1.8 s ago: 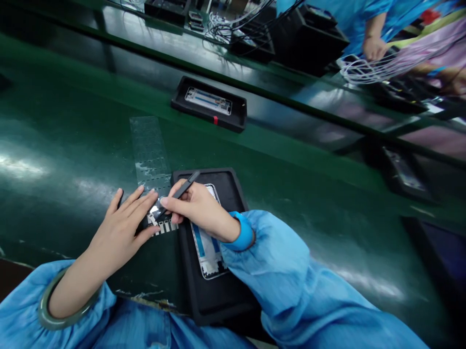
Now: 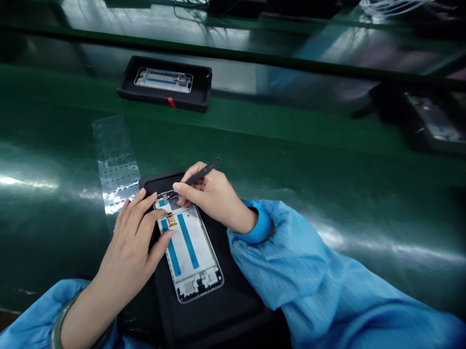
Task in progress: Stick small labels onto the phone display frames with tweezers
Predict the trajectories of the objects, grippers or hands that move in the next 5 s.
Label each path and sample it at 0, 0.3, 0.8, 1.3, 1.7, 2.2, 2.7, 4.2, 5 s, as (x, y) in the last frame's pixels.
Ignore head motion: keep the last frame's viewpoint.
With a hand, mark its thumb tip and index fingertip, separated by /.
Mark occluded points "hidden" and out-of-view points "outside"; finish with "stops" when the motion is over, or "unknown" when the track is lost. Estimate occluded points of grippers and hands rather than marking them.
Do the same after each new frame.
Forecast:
left hand: (167, 231)/(166, 212) (167, 231)/(166, 213) (168, 230)/(166, 212) (167, 228)/(167, 207) (169, 224)/(169, 203) (170, 222)/(167, 200) stops
right hand: (172, 185)/(183, 182) (173, 185)/(183, 182) (172, 185)/(182, 183) (173, 186)/(181, 184) (173, 185)/(182, 182) (173, 179)/(174, 177) (174, 187)/(172, 183) (175, 181)/(174, 177) (173, 186)/(171, 182)

